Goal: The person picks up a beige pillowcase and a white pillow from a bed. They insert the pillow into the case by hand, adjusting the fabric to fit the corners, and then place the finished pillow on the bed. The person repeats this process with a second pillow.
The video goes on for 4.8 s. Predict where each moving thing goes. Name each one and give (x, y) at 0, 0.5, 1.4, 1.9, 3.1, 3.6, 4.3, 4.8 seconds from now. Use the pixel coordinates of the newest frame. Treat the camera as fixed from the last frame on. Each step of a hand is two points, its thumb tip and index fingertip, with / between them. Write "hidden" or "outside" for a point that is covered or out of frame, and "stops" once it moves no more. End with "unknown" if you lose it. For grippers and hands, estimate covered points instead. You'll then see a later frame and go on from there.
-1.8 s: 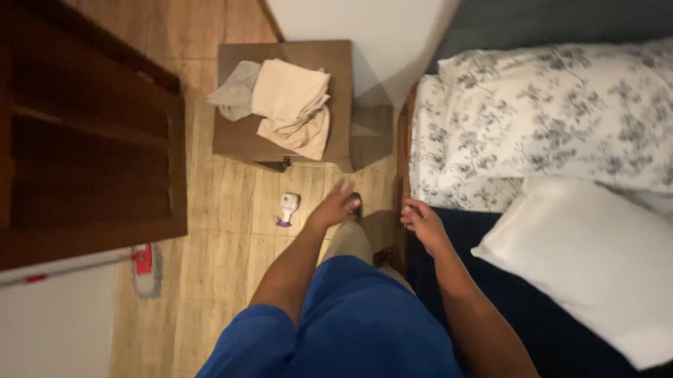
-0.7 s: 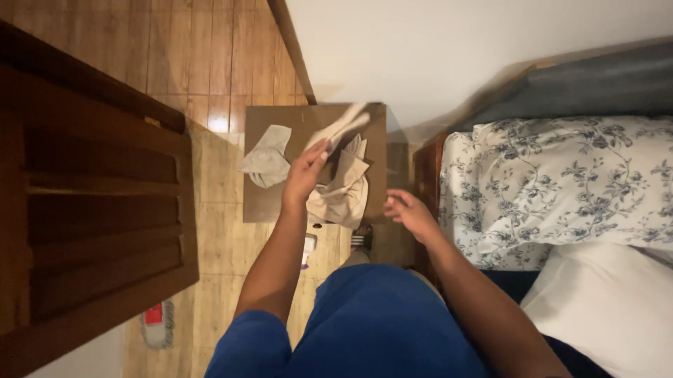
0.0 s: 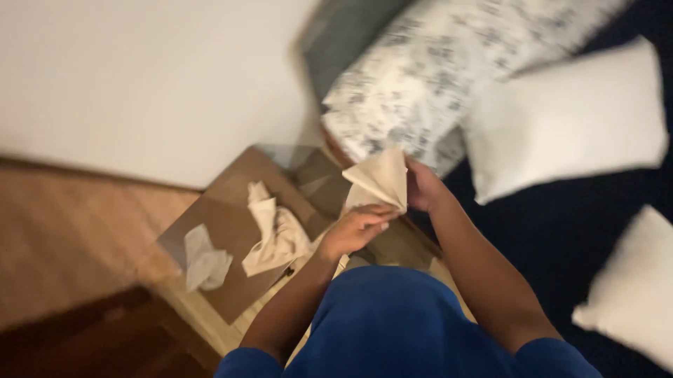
beige pillowcase: (379, 181) (550, 202) (591, 264) (649, 251) (636, 278) (604, 249) (531, 256) (514, 236)
left hand: (392, 224)/(395, 221) (503, 238)/(516, 211) (578, 259)/(573, 237) outside (602, 254)/(601, 237) (512, 197)/(535, 170) (511, 235)/(526, 218) (493, 262)/(481, 277)
right hand: (403, 152)/(381, 164) (550, 225)/(555, 221) outside outside outside outside (590, 228)/(591, 214) (590, 177)/(577, 166)

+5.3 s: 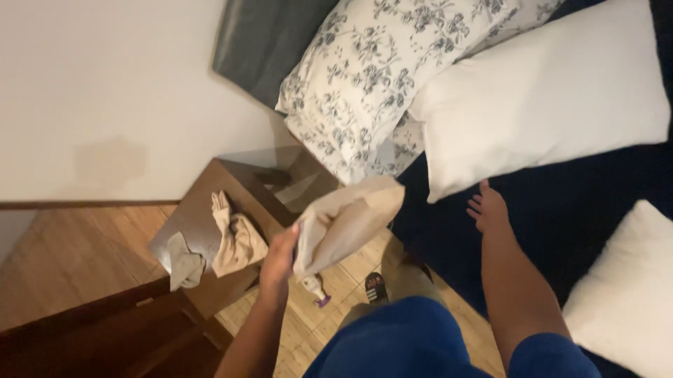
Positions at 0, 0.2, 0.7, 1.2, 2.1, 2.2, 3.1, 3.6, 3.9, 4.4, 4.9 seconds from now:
beige pillowcase: (347, 218) (345, 219) (349, 230) (361, 232) (340, 253) (339, 258) (393, 315) (438, 363) outside outside (522, 347)
white pillow: (542, 100) (568, 100) (632, 152) (516, 287) (474, 270) (471, 286) outside outside outside outside outside
left hand: (299, 227)/(307, 240) (308, 229)/(317, 236) (315, 219)/(324, 221) (338, 220)/(342, 224) (312, 250)/(310, 253) (306, 252)/(303, 252) (352, 320)/(360, 304) outside outside outside outside
right hand: (485, 179)/(486, 190) (510, 162)/(510, 180) (588, 186)/(617, 187) (469, 304)/(466, 289) (438, 239)/(442, 228) (444, 239)/(443, 228) outside outside outside/(445, 377) (482, 343)/(475, 330) (529, 303)/(518, 300)

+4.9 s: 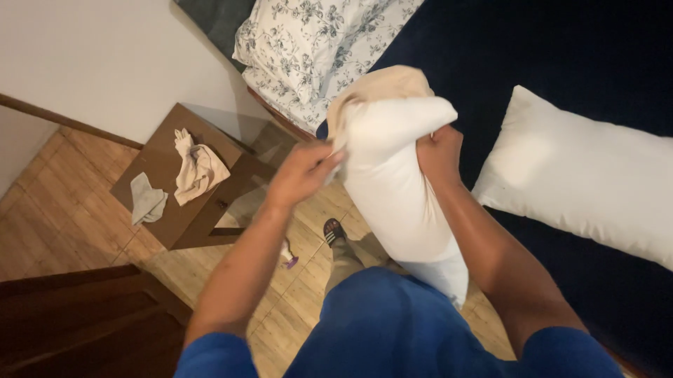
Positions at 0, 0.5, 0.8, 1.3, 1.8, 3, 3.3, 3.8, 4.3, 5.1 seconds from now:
beige pillowcase: (379, 86) (369, 85) (373, 83) (388, 77) (392, 94) (348, 92) (327, 157) (349, 89) (349, 129) (361, 62)
white pillow: (402, 191) (379, 178) (406, 181) (390, 180) (377, 189) (375, 184) (382, 207) (393, 180) (383, 199) (358, 173)
left hand: (346, 160)/(338, 174) (349, 145)/(362, 132) (372, 186)/(392, 174) (363, 161)/(360, 117) (368, 185)/(383, 158) (360, 152)/(373, 134) (399, 210)/(424, 203) (339, 153)/(352, 128) (379, 196)/(397, 180) (341, 125)/(361, 116)
right hand: (429, 134)/(421, 135) (413, 122)/(410, 123) (407, 105)/(408, 111) (410, 119)/(404, 112) (457, 127)/(456, 110) (393, 139)/(400, 131) (410, 142)/(408, 135) (401, 157)/(427, 127) (385, 160)/(387, 164) (379, 108)/(382, 115)

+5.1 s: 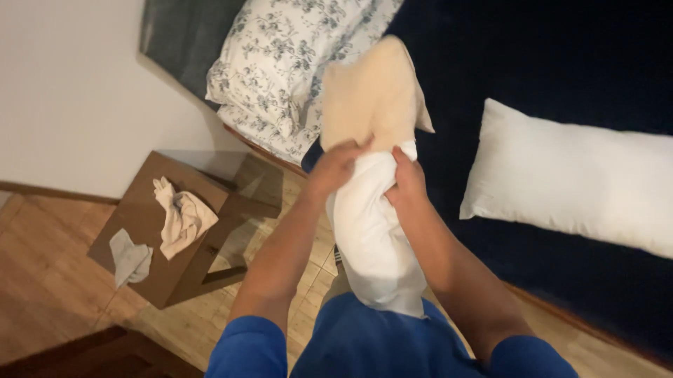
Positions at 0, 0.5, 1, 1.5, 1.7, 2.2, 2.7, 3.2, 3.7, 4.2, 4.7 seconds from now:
beige pillowcase: (370, 100) (362, 149) (360, 147) (366, 151) (358, 160) (362, 150) (363, 150) (362, 160) (357, 132) (339, 156) (342, 138)
white pillow: (373, 205) (362, 228) (359, 227) (357, 238) (358, 247) (359, 248) (362, 240) (366, 253) (369, 235) (382, 236) (371, 237)
left hand: (354, 159)/(373, 149) (366, 224)/(387, 217) (343, 222)/(362, 220) (345, 231)/(360, 223) (352, 254)/(373, 249) (341, 242)/(353, 216) (348, 239)/(359, 228) (364, 262)/(370, 254) (346, 233)/(349, 193) (353, 261)/(360, 256) (365, 235)/(368, 231)
right hand: (390, 141)/(391, 146) (378, 194)/(384, 171) (412, 174)/(400, 174) (376, 230)/(374, 230) (403, 192)/(390, 194) (365, 231)/(362, 221) (407, 203)/(407, 198) (401, 195)/(404, 188) (370, 200)/(370, 183) (401, 192)/(416, 182) (375, 173)/(369, 167)

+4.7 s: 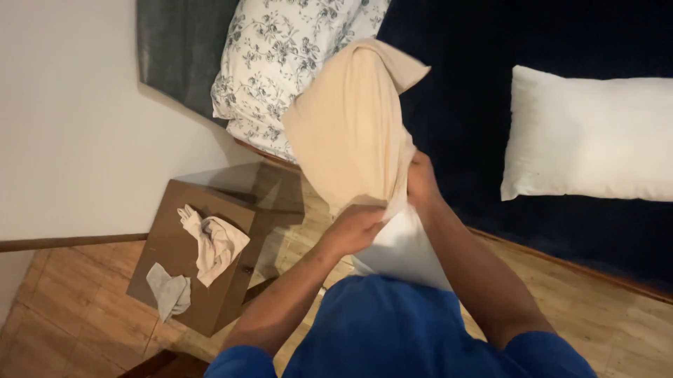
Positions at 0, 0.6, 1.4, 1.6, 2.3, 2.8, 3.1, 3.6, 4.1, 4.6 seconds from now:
beige pillowcase: (352, 131) (371, 118) (384, 117) (384, 130) (400, 126) (376, 121) (383, 135) (376, 141) (365, 138) (374, 137)
white pillow: (394, 226) (393, 233) (393, 221) (402, 224) (402, 218) (389, 221) (397, 232) (405, 229) (406, 233) (404, 236)
left hand: (388, 224)/(390, 220) (300, 126)/(299, 112) (356, 168)/(365, 131) (372, 219)/(381, 213) (344, 148)/(356, 136) (378, 187)/(390, 166) (390, 230)/(403, 226) (377, 197)/(395, 179) (387, 216)/(405, 206) (355, 198)/(365, 194)
right hand: (391, 161)/(382, 156) (405, 162)/(398, 157) (446, 186)/(438, 181) (444, 186)/(436, 183) (452, 189)/(444, 186) (416, 168)/(408, 168) (412, 166)/(403, 167) (423, 195)/(425, 194) (401, 155)/(404, 155) (400, 188)/(405, 189)

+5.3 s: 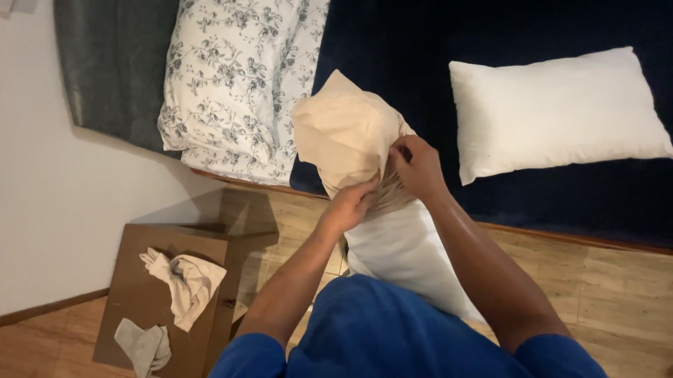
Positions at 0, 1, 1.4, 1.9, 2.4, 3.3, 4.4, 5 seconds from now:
beige pillowcase: (347, 139) (361, 139) (345, 146) (359, 129) (339, 133) (321, 158) (366, 152) (313, 110)
white pillow: (391, 229) (391, 231) (397, 231) (370, 212) (379, 229) (376, 239) (350, 232) (330, 200)
left hand: (375, 194)/(382, 178) (376, 213)/(378, 186) (379, 215)/(391, 195) (344, 186)/(335, 157) (381, 222)/(385, 224) (364, 224)/(378, 208) (352, 226)/(361, 211) (269, 185)/(267, 150)
right hand: (390, 149)/(393, 147) (389, 203)/(385, 201) (409, 173)/(403, 179) (388, 183)/(389, 193) (389, 195)/(387, 174) (397, 204)/(385, 194) (403, 223)/(410, 197) (384, 158)/(390, 154)

